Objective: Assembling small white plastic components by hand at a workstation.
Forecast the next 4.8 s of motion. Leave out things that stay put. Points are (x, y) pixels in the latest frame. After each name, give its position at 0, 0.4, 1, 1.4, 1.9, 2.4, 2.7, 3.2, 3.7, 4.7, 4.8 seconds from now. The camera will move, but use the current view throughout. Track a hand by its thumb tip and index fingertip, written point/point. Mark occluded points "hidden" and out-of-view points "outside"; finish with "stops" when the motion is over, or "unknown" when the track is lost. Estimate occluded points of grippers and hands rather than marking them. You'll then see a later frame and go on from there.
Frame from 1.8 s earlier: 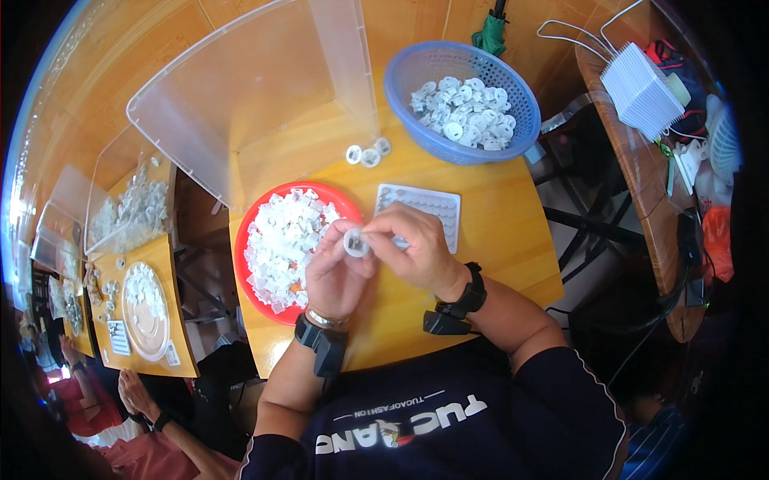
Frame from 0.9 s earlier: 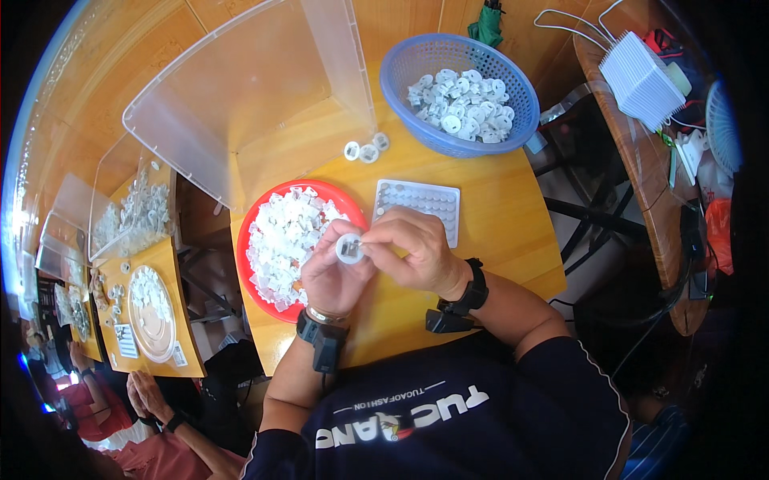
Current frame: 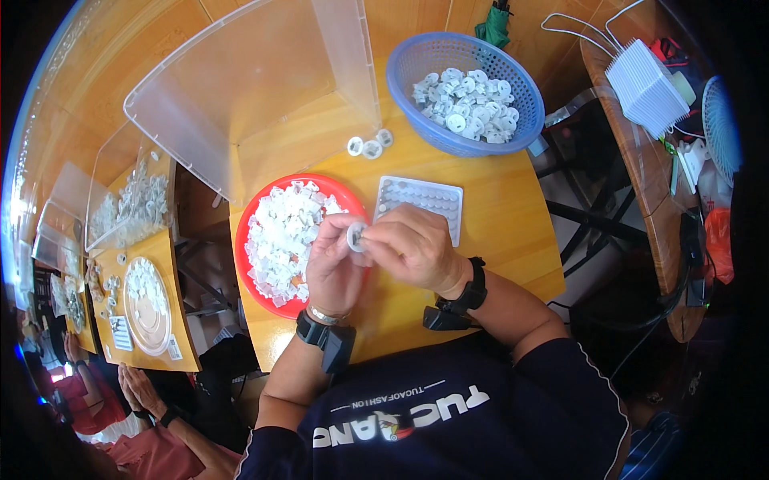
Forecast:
right hand: (370, 240)/(373, 235) (370, 240)/(371, 234) (371, 241)/(372, 235) (371, 232)/(376, 228) (367, 226)/(374, 223) (366, 227)/(369, 221) (366, 229)/(371, 221) (366, 225)/(366, 223) (360, 228)/(357, 227) (363, 227)/(363, 227) (363, 227)/(364, 228)

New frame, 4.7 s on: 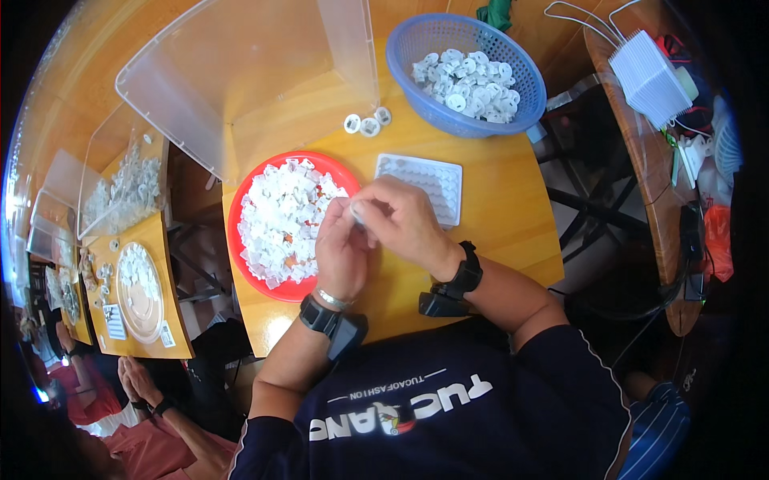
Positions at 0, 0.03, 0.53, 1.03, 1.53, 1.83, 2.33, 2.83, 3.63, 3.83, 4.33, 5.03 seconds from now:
round white plastic housing: (358, 212) (358, 212) (359, 213) (360, 216) (355, 214) (357, 217) (356, 218) (352, 214) (267, 205) (267, 239) (303, 283) (325, 276)
small white plastic cover: hidden hidden hidden hidden hidden hidden hidden hidden hidden hidden (344, 212) (336, 242)
left hand: (346, 207)/(358, 207) (346, 207)/(358, 207) (348, 208)/(360, 209) (348, 211)/(359, 211) (345, 209)/(355, 207) (349, 213)/(355, 211) (347, 215)/(353, 213) (345, 213)/(355, 209) (252, 213)/(262, 199) (250, 246)/(260, 234) (287, 286)/(297, 277) (307, 276)/(319, 266)
right hand: (360, 205)/(359, 206) (360, 206)/(361, 208) (358, 206)/(357, 207) (362, 201)/(362, 204) (355, 206)/(357, 206) (355, 210)/(354, 210) (360, 207)/(361, 208) (358, 205)/(357, 204) (347, 237)/(341, 225) (353, 232)/(347, 222) (352, 216)/(356, 212) (342, 243)/(334, 230)

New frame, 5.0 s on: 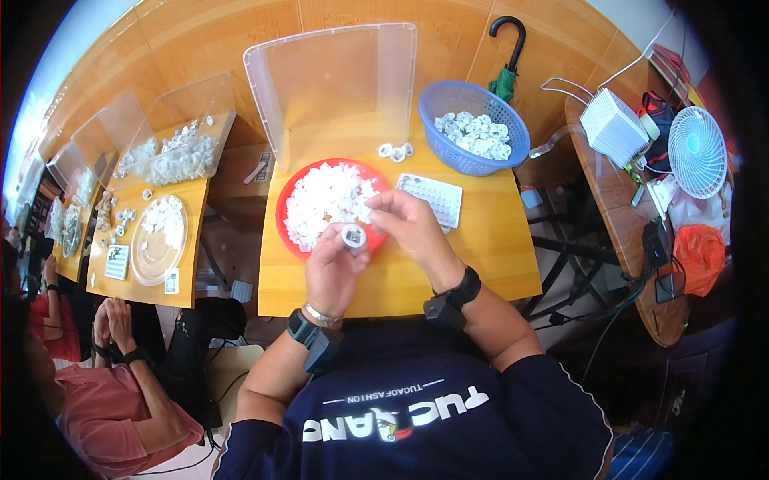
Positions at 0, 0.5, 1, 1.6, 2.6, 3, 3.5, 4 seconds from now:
round white plastic housing: (353, 235) (366, 244) (374, 255) (373, 261) (374, 267) stops
small white plastic cover: (367, 214) (367, 239) (374, 251) hidden (377, 265) stops
left hand: (340, 231)/(351, 227) (349, 233)/(363, 237) (362, 244)/(371, 247) (363, 248)/(373, 250) (361, 251)/(370, 256) stops
right hand: (372, 214)/(367, 205) (381, 232)/(370, 230) (389, 248)/(382, 248) unknown

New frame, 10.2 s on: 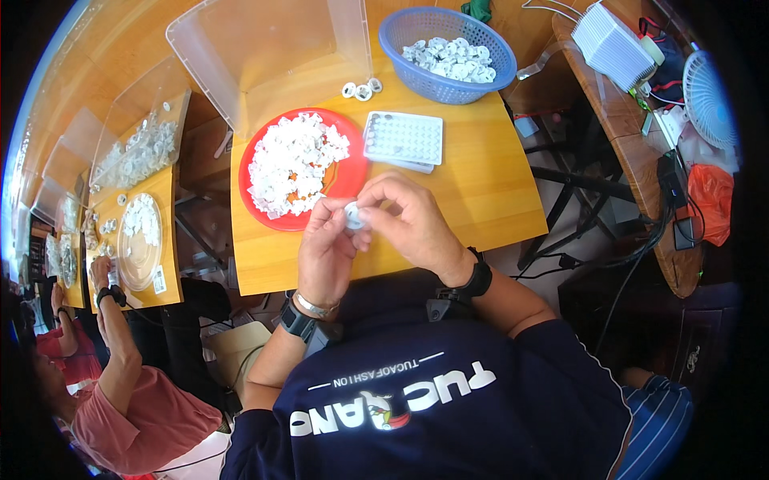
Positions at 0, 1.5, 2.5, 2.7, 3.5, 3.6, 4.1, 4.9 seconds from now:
left hand: (335, 211)/(348, 205) (336, 212)/(351, 209) (335, 214)/(350, 205) (334, 213)/(349, 203) (341, 217)/(354, 207) (342, 219)/(354, 207) (348, 222)/(360, 210) (354, 234)/(357, 203)
right hand: (366, 209)/(366, 203) (362, 213)/(365, 213) (364, 214)/(369, 214) (360, 217)/(365, 217) (359, 218)/(368, 217) (358, 222)/(368, 220) (363, 223)/(367, 219) (356, 215)/(361, 217)

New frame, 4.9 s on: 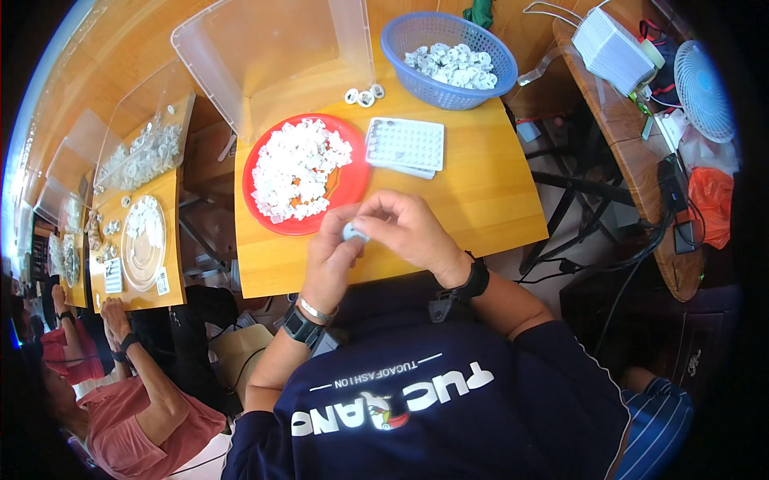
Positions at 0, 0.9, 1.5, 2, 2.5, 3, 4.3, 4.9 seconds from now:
round white plastic housing: (365, 98) (365, 98) (365, 98) (365, 98) (367, 98) (362, 106) (336, 151) (322, 151)
left hand: (356, 239)/(359, 208) (344, 234)/(349, 226) (334, 231)/(347, 223) (333, 233)/(346, 226) (333, 237)/(344, 230) (331, 240)/(343, 238) (327, 153)/(339, 146) (306, 151)/(325, 139)
right hand: (357, 221)/(362, 223) (355, 229)/(358, 224) (365, 212)/(364, 207) (451, 64)/(448, 60) (367, 101)/(368, 97) (364, 112)/(365, 105) (342, 157)/(336, 143) (333, 165)/(325, 138)

